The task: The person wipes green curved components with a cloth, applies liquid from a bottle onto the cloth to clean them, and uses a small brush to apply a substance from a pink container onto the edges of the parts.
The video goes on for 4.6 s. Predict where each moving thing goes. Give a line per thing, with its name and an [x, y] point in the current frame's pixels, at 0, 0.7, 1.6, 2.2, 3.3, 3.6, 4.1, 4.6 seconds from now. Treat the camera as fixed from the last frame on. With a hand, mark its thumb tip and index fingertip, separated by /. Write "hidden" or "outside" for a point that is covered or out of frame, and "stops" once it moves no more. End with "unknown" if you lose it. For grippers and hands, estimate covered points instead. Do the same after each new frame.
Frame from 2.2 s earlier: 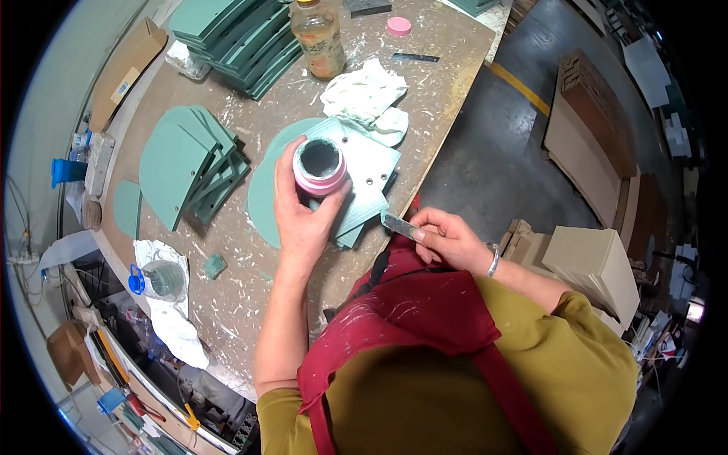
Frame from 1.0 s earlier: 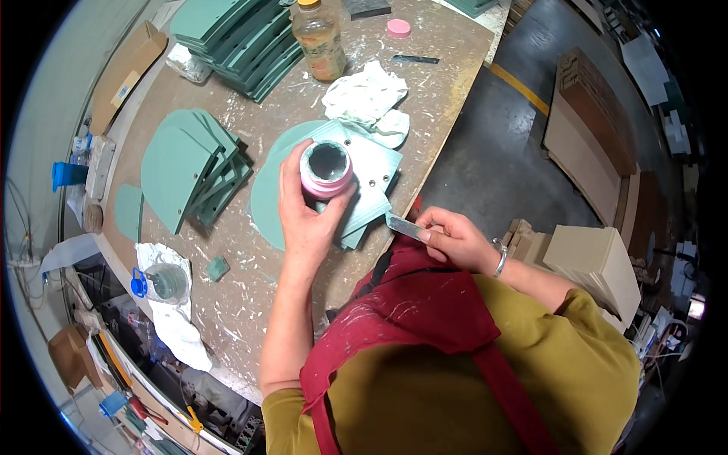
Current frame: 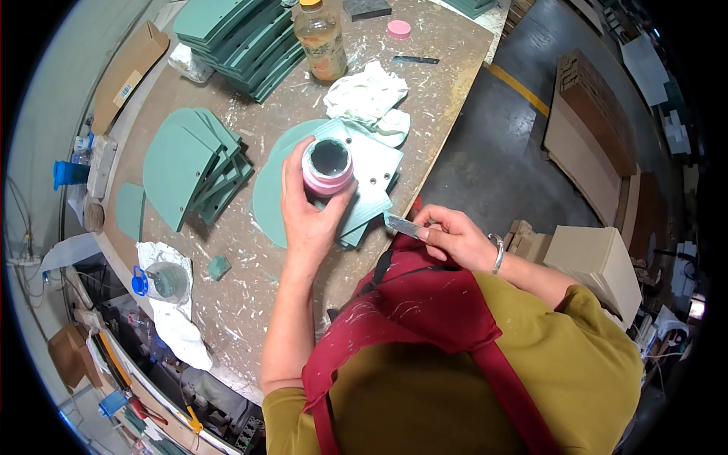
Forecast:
pink jar: [328, 167] [339, 177] [358, 201] [347, 187] [366, 105] [411, 79] outside outside
metal blade applicator with green tip: [404, 226] [426, 187] [400, 178] [381, 172] [465, 9] outside outside outside
green arched panel: [358, 190] [358, 190] [358, 190] [358, 190] [358, 190] [358, 190] [358, 190] [315, 199]
left hand: [349, 186]/[309, 141] [347, 192]/[319, 149] [350, 229]/[349, 167] [337, 218]/[330, 157] [387, 127]/[346, 76] [439, 95]/[391, 58] [325, 147]/[280, 123] [293, 220]/[258, 206]
right hand: [420, 233]/[420, 237] [451, 201]/[439, 187] [440, 211]/[450, 197] [407, 149]/[416, 162] [465, 27]/[444, 26] [459, 36]/[429, 20] outside [403, 32]/[393, 17]

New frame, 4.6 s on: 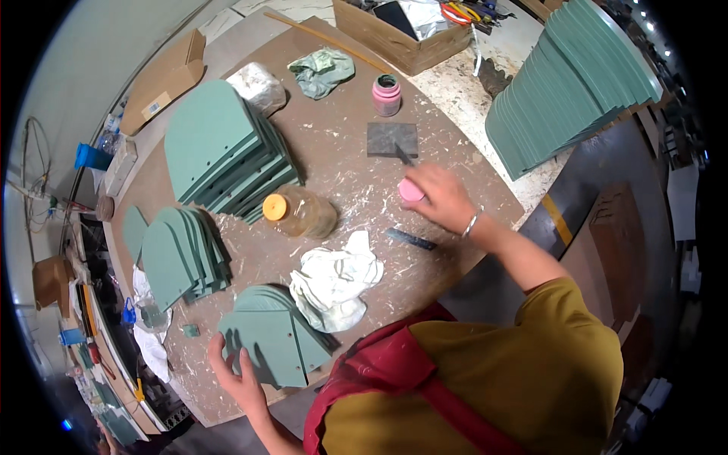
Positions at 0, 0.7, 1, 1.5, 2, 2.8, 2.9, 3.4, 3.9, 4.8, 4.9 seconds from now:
pink jar lid: [411, 190] [382, 80] [374, 81] [384, 81] stops
metal blade applicator with green tip: [404, 157] [383, 55] [378, 58] [411, 109] [416, 116] stops
white wiping cloth: [336, 281] [336, 281] [336, 281] [336, 281] [332, 278] [330, 335] [281, 381] [328, 357] [330, 349] [382, 304] [382, 304]
green arched panel: [264, 345] [263, 345] [263, 351] [270, 342] [247, 347] [259, 349] [245, 349] [258, 350] [250, 356] [239, 410] [245, 411]
left hand: [243, 356]/[220, 338] [244, 360]/[224, 344] [243, 363]/[223, 349] [231, 346]/[221, 337] [213, 349]/[208, 340] [232, 347]/[226, 331] [233, 345]/[227, 330] [233, 343]/[228, 330] [223, 348]/[218, 333] [232, 384]/[203, 364] [231, 375]/[215, 365]
right hand: [414, 194]/[411, 171] [380, 86]/[381, 74] [380, 84]/[380, 77] [413, 131]/[410, 107] [333, 302]/[314, 285] [332, 329]/[309, 307] [297, 375]/[266, 365] [349, 363]/[327, 360] [349, 351]/[342, 348] [302, 363]/[281, 356] [302, 361]/[279, 355]

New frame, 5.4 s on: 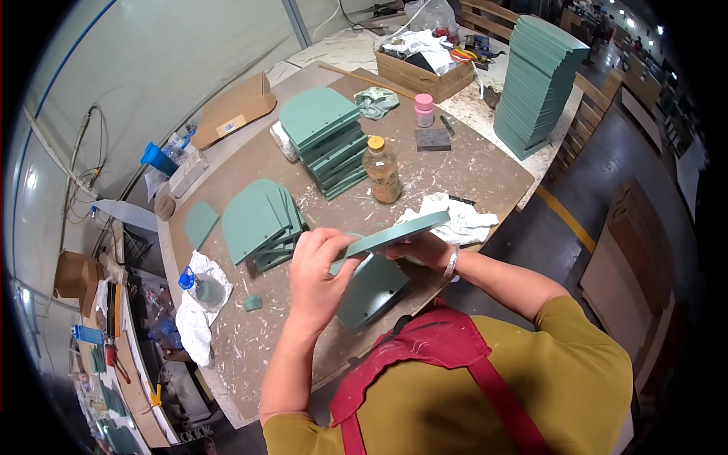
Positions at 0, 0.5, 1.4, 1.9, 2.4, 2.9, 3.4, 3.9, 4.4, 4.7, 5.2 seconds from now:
white wiping cloth: [453, 218] [453, 218] [448, 207] [450, 226] [435, 233] [467, 246] [442, 232] [384, 149] [451, 178] [441, 198] [430, 209]
clear bottle with orange cap: [382, 171] [382, 171] [382, 171] [382, 171] [382, 171] [382, 171] [382, 171] [403, 174] [425, 177] [391, 181] [371, 182]
green arched panel: [389, 238] [392, 251] [357, 280] stops
left hand: [353, 258]/[350, 240] [363, 267]/[352, 240] [326, 255]/[322, 244] [382, 212]/[387, 213] [381, 200]/[388, 199] [422, 222]/[422, 206] [424, 211]/[420, 199] [404, 178]/[391, 156] [412, 196]/[412, 160] [390, 192]/[402, 165] [370, 187]/[385, 169]
right hand: [386, 254]/[381, 247] [386, 245]/[366, 245] [473, 190]/[459, 191] [478, 203]/[461, 208] [469, 237]/[458, 232] [488, 221]/[466, 217] [455, 218]/[434, 213] [391, 164]/[391, 132] [449, 164]/[446, 156] [450, 179]/[438, 174] [446, 186]/[425, 185]

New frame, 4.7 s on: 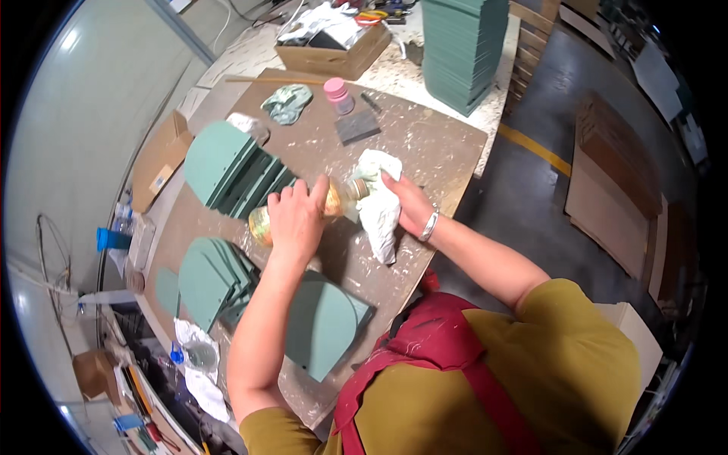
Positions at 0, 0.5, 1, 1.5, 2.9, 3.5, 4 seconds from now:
white wiping cloth: [379, 201] [371, 214] [357, 191] [356, 209] [258, 315] [272, 275] [281, 313]
clear bottle with orange cap: [312, 208] [288, 222] [301, 191] [277, 213] stops
green arched panel: [318, 329] [318, 329] [318, 329] [318, 329] [281, 348] [285, 317] hidden
left hand: [320, 213]/[322, 180] [296, 217]/[304, 193] [314, 209]/[295, 180] [278, 243]/[254, 221] [278, 349]/[262, 338] [272, 347]/[257, 336] [285, 348]/[268, 337]
right hand: [383, 175]/[369, 171] [382, 182]/[360, 186] [368, 159]/[344, 164] [364, 176]/[342, 186] [264, 347]/[252, 343] [283, 285]/[274, 279] [275, 338]/[263, 335]

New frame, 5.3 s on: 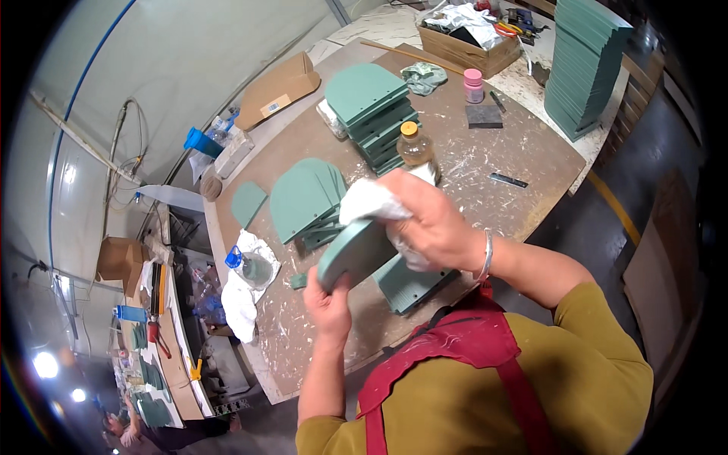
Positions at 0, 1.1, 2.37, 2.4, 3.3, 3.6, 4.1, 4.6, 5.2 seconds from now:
white wiping cloth: [379, 205] [422, 250] [369, 213] [354, 211] [382, 284] [324, 239] [453, 250] [447, 199] [363, 184]
green arched panel: [356, 250] [339, 251] [313, 270] [316, 271] [312, 271] [337, 278] [292, 206] [304, 197] [304, 197]
left hand: [348, 271]/[340, 261] [288, 255]/[294, 240] [288, 250]/[301, 242] [289, 250]/[302, 242] [287, 258]/[295, 249] [297, 251]/[309, 241] [253, 193]/[259, 194] [457, 296]/[459, 264] [309, 220]/[307, 208]
right hand: [384, 233]/[360, 211] [419, 228]/[409, 218] [369, 208]/[353, 194] [354, 209]/[338, 196] [387, 275]/[360, 269] [337, 244]/[320, 232] [450, 231]/[439, 220] [449, 188]/[441, 174] [347, 174]/[349, 165]

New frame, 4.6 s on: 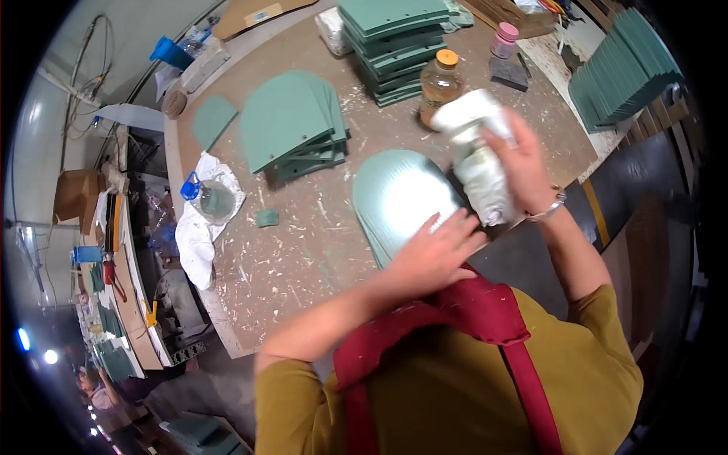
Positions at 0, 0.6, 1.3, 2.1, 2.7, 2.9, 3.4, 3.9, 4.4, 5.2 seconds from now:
white wiping cloth: [478, 151] [373, 108] [323, 130] [463, 189] [454, 210] [449, 177] [382, 183] [366, 160] [367, 166] [403, 154]
green arched panel: [405, 202] [405, 202] [405, 202] [405, 202] [389, 202] [389, 203] [390, 213] [385, 224] [390, 228] [389, 214]
left hand: [461, 264]/[469, 227] [292, 144]/[292, 128] [285, 108]/[279, 89] [277, 135]/[268, 123] [363, 221]/[356, 211] [380, 244]/[372, 232] [373, 250]/[370, 248] [374, 247]/[372, 247] [376, 246]/[374, 245] [370, 248]/[374, 249]
right hand: [484, 140]/[477, 121] [356, 92]/[359, 81] [310, 122]/[297, 120] [460, 171]/[458, 162] [449, 194]/[444, 186] [442, 169]/[436, 159] [375, 218]/[366, 213] [351, 188]/[342, 187] [353, 190]/[350, 188] [390, 141]/[387, 128]

